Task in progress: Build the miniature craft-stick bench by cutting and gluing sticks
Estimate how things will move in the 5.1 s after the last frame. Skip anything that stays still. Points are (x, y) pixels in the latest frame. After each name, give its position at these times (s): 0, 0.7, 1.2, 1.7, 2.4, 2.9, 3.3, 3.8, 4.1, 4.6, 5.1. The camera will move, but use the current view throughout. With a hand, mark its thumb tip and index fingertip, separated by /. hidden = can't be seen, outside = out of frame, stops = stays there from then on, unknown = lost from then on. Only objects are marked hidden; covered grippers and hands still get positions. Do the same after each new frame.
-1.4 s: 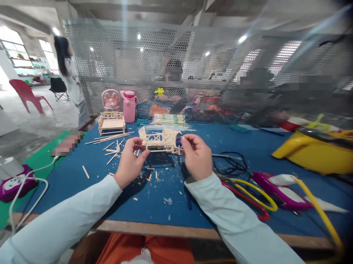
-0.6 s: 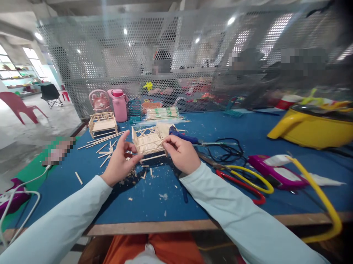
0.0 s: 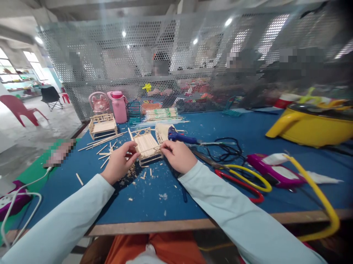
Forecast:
left hand: (138, 153)/(137, 146) (143, 159)/(147, 151) (139, 162)/(144, 154) (146, 155)/(142, 157) (145, 156)/(142, 157) (145, 156)/(141, 157) (146, 154)/(141, 157) (146, 154)/(139, 156) (147, 154)/(140, 158) (132, 142)/(131, 139) (142, 164)/(140, 172)
right hand: (162, 149)/(160, 152) (151, 160)/(153, 162) (147, 156)/(145, 157) (147, 156)/(143, 154) (146, 155)/(143, 154) (147, 156)/(143, 154) (147, 155)/(143, 154) (148, 156)/(143, 154) (148, 155)/(143, 153) (146, 155)/(143, 154) (149, 162)/(144, 158)

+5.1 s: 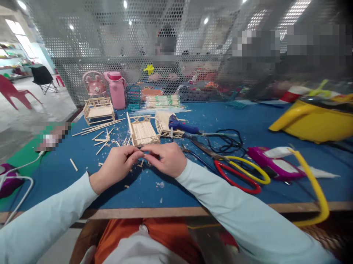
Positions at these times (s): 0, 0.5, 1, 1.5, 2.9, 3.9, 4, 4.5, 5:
blue hot glue gun: (182, 126) (177, 125) (179, 122) (212, 108) (171, 140) (171, 139) (171, 139) (169, 139) (167, 139)
left hand: (141, 152)/(138, 159) (129, 129)/(134, 130) (133, 136)/(135, 143) stops
right hand: (148, 150)/(142, 146) (178, 132)/(176, 124) (175, 126)/(177, 122) (206, 101)/(201, 110) (172, 145)/(172, 143) (171, 145)/(170, 141) (171, 145)/(171, 142) (169, 145)/(168, 142) (168, 146)/(165, 140)

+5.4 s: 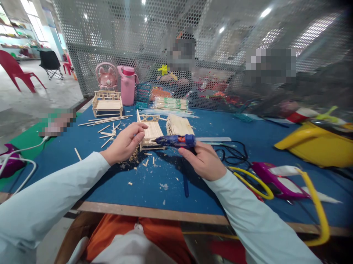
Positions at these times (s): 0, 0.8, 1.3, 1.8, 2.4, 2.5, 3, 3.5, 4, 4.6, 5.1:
blue hot glue gun: (178, 142) (195, 120) (186, 128) stops
left hand: (143, 133)/(142, 140) (143, 132)/(142, 136) (151, 143)/(144, 154) (154, 147)/(143, 158) (153, 150)/(145, 160) (153, 150)/(146, 160) (140, 138)/(141, 132) (141, 140)/(143, 129) (141, 141)/(142, 129) (145, 138)/(149, 126) (146, 139)/(148, 127)
right hand: (179, 148)/(175, 142) (191, 126)/(192, 121) (160, 142)/(158, 140) (153, 151)/(154, 151) (155, 151)/(155, 153) (155, 151)/(155, 153) (156, 140)/(154, 140) (155, 141)/(152, 140) (156, 141)/(153, 139) (154, 141)/(151, 139) (152, 140)/(150, 138)

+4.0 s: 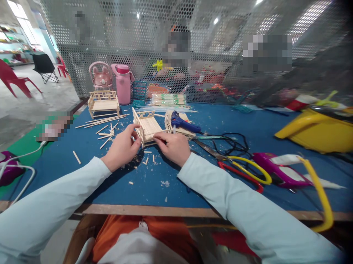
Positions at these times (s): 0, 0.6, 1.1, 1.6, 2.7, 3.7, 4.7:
partly built craft-stick bench: (148, 128) (149, 127) (149, 126) (150, 126) (151, 129) (163, 125) (163, 131)
left hand: (139, 139)/(140, 127) (144, 137)/(147, 124) (145, 137)/(146, 125) (144, 138)/(146, 125) (143, 139)/(146, 124) (142, 129)/(137, 132) (160, 147)/(151, 132)
right hand: (155, 139)/(152, 137) (153, 139)/(150, 137) (151, 138)/(149, 136) (152, 137)/(150, 136) (175, 136)/(178, 114) (169, 138)/(178, 107) (169, 131)/(173, 109)

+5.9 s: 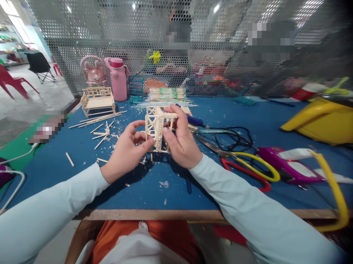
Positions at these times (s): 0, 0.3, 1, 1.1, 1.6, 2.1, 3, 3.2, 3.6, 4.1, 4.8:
partly built craft-stick bench: (159, 130) (159, 130) (160, 129) (160, 129) (160, 130) (160, 130) (157, 132) (157, 131) (159, 126) (154, 123) (155, 130)
left hand: (155, 139)/(147, 125) (156, 140)/(148, 123) (154, 142)/(147, 125) (155, 142)/(147, 125) (155, 141)/(146, 124) (155, 139)/(145, 121) (146, 138)/(140, 129) (141, 133)/(139, 134) (139, 129)/(140, 124) (151, 136)/(139, 123) (149, 131)/(144, 131)
right hand: (165, 129)/(168, 104) (165, 129)/(168, 104) (165, 128)/(169, 103) (165, 128)/(169, 103) (165, 128)/(169, 104) (165, 129)/(168, 104) (163, 133)/(169, 123) (165, 132)/(174, 130) (170, 128)/(177, 131) (163, 136)/(169, 142) (150, 129)/(142, 107)

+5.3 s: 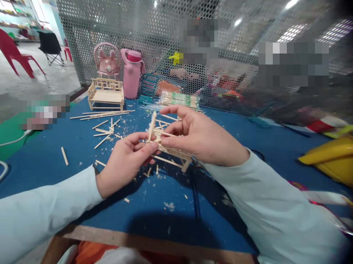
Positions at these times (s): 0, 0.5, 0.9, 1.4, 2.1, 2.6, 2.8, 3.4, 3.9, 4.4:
partly built craft-stick bench: (167, 143) (169, 143) (169, 143) (167, 135) (164, 132) stops
blue hot glue gun: (223, 141) (223, 141) (223, 141) (223, 141) (197, 126) (232, 112) (247, 119) (217, 133) (215, 133) (222, 133)
left hand: (163, 142)/(158, 140) (165, 143)/(159, 140) (164, 142)/(159, 141) (157, 132)/(152, 130) (159, 141)/(151, 137) (155, 140)/(150, 135) (155, 141)/(150, 136) stops
right hand: (159, 142)/(159, 116) (164, 142)/(160, 121) (159, 137)/(158, 118) (250, 76)/(235, 96) (193, 130)/(195, 128) (226, 110)/(216, 116) (258, 123)/(231, 133) (228, 140)/(209, 154) (223, 141)/(209, 154) (232, 141)/(215, 152)

